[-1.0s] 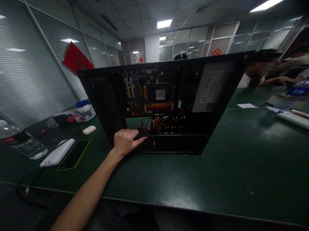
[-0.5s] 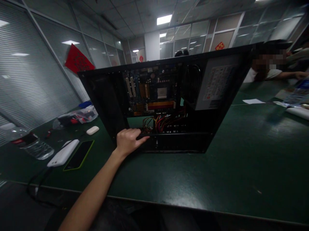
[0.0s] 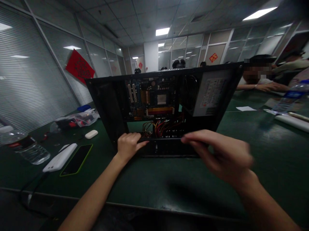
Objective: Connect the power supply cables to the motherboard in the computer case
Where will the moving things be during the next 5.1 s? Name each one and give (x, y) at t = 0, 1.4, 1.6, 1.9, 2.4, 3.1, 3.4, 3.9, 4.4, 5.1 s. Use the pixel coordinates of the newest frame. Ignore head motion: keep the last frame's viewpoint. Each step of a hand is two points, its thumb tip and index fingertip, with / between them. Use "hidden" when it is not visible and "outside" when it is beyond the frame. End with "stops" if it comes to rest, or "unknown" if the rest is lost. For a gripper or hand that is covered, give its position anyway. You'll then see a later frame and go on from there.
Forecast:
black open computer case: (163, 112) (228, 108) (238, 110) (251, 107) (260, 106) (258, 105) (254, 107) (246, 110) (207, 115) (166, 119)
left hand: (147, 141)/(138, 141) (200, 141)/(187, 138) (219, 138)/(204, 135) (246, 133)/(231, 131) (255, 130)/(242, 128) (254, 132)/(241, 128) (247, 130)/(239, 129) (225, 138)/(215, 134) (184, 141)/(178, 138) (153, 143)/(146, 145)
right hand: (181, 146)/(176, 138) (229, 134)/(234, 138) (238, 123)/(238, 125) (229, 114)/(238, 118) (241, 116)/(248, 119) (271, 122)/(263, 125) (272, 122)/(261, 124) (249, 127)/(238, 130) (203, 131)/(200, 137) (165, 140)/(165, 143)

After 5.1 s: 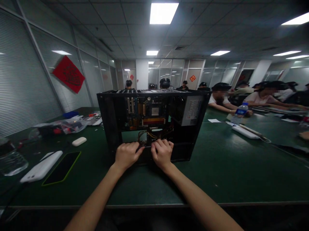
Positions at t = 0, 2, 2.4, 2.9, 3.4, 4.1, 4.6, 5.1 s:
multicolored power cable bundle with black connector: (154, 135) (154, 135) (157, 135) (152, 129) (157, 127) (160, 122) (161, 120) (158, 121)
left hand: (143, 147)/(136, 149) (144, 146)/(140, 150) (155, 130)/(154, 132) (153, 134)/(151, 133) (159, 131)/(157, 128) (165, 125)/(162, 114) (160, 124)/(161, 106) (160, 127)/(158, 110)
right hand: (153, 145)/(153, 148) (161, 137)/(163, 137) (158, 143)/(160, 143) (152, 130)/(154, 134) (156, 121)/(154, 126) (161, 121)/(162, 127) (162, 113)/(162, 119) (158, 114)/(158, 121)

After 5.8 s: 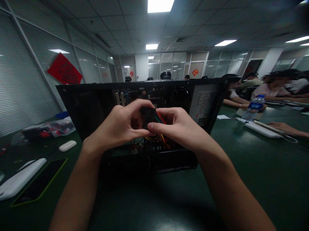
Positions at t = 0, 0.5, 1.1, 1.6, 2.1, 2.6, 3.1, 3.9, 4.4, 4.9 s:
multicolored power cable bundle with black connector: (152, 124) (152, 125) (153, 128) (157, 127) (158, 125) (156, 128) (154, 136) (151, 138) stops
left hand: (156, 133)/(153, 110) (156, 134)/(155, 111) (156, 139)/(154, 116) (152, 127)/(156, 105) (152, 118)/(152, 112) (150, 119)/(150, 115) (149, 131)/(151, 129) (147, 133)/(149, 130) (148, 133)/(146, 132) (147, 132)/(146, 133)
right hand: (147, 129)/(147, 129) (145, 127)/(140, 118) (146, 126)/(137, 115) (150, 122)/(144, 104) (164, 110)/(149, 104) (159, 120)/(148, 112) (158, 133)/(157, 132) (159, 136)/(157, 134) (156, 136)/(153, 134) (157, 134)/(153, 134)

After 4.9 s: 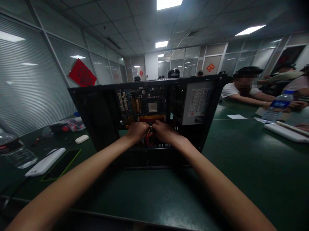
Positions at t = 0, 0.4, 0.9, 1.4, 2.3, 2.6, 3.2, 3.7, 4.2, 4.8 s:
left hand: (147, 130)/(147, 130) (149, 130)/(147, 131) (148, 130)/(147, 131) (150, 129)/(151, 129) (149, 129)/(150, 131) (149, 130)/(151, 131) (150, 129)/(151, 130) (143, 129)/(145, 128) (129, 154)/(125, 152) (142, 151)/(136, 152)
right hand: (156, 131)/(153, 131) (154, 129)/(154, 129) (154, 129)/(154, 128) (156, 127)/(156, 128) (159, 129)/(157, 130) (159, 128)/(157, 129) (160, 128)/(158, 130) (160, 128)/(157, 127) (167, 150)/(174, 150) (175, 147)/(185, 146)

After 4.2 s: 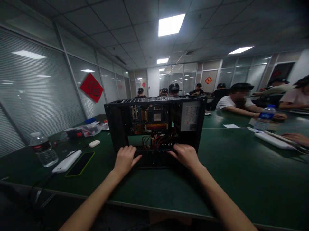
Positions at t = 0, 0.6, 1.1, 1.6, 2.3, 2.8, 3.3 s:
black open computer case: (155, 132) (161, 130) (209, 125) (219, 124) (217, 123) (217, 123) (214, 121)
left hand: (139, 154)/(136, 152) (150, 151)/(145, 153) (202, 146)/(195, 146) (221, 146)/(218, 145) (222, 147)/(218, 145) (220, 146)/(217, 144) (218, 146)/(212, 145)
right hand: (170, 151)/(176, 152) (177, 149)/(185, 149) (215, 131)/(216, 134) (213, 133)/(214, 136) (215, 135)/(214, 136) (216, 134)/(219, 134) (231, 133)/(230, 139)

